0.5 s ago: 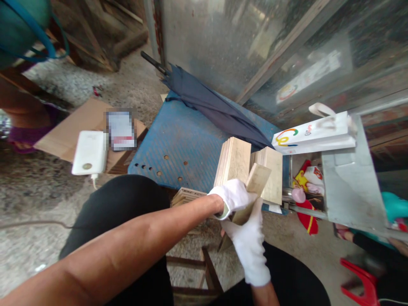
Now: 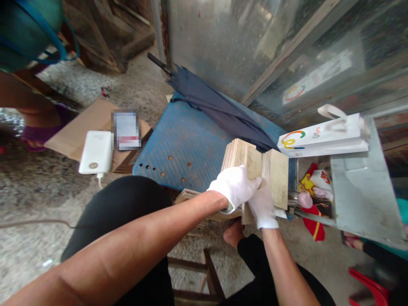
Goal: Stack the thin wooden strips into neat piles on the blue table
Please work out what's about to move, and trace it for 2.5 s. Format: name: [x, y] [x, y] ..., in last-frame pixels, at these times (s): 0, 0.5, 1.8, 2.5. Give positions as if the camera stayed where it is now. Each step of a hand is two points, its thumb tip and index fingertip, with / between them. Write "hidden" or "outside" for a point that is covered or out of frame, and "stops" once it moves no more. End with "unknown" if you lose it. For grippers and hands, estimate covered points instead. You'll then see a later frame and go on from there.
thin wooden strip: [251, 177] [245, 166] [246, 169] [246, 169]
right hand: [240, 188]/[255, 179] [233, 170]/[261, 165] [233, 209]/[251, 209] [226, 206]/[251, 203]

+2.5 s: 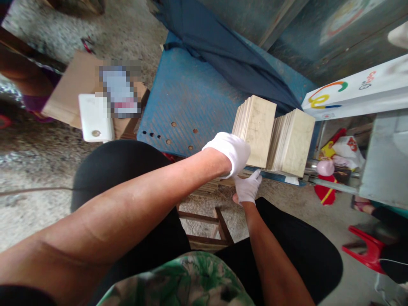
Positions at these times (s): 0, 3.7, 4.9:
thin wooden strip: [231, 181] [259, 126] [262, 130]
left hand: [241, 166]/[235, 160] [245, 184]/[241, 185] [245, 167]/[237, 161]
right hand: [234, 173]/[261, 170] [244, 128]/[275, 127] [252, 177]/[252, 173]

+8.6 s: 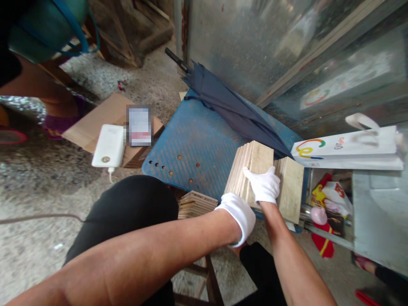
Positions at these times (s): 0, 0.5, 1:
left hand: [246, 226]/[240, 227] [243, 237]/[245, 225] [244, 211]/[239, 202]

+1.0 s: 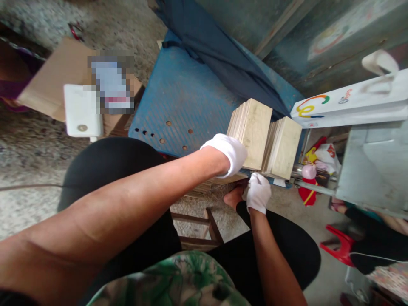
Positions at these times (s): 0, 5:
thin wooden strip: [231, 178] [258, 133]

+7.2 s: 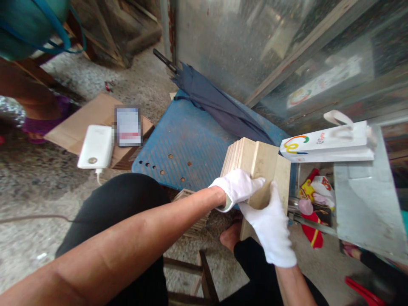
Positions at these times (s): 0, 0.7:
thin wooden strip: [260, 185] [253, 166]
left hand: [266, 180]/[251, 191] [241, 207]/[232, 203]
right hand: [241, 199]/[274, 183] [239, 172]/[259, 170]

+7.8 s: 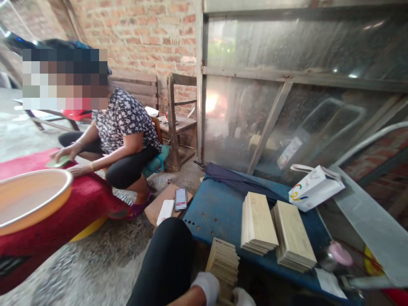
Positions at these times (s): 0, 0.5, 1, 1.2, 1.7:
thin wooden strip: hidden [224, 284] [238, 273] [243, 265] [235, 242]

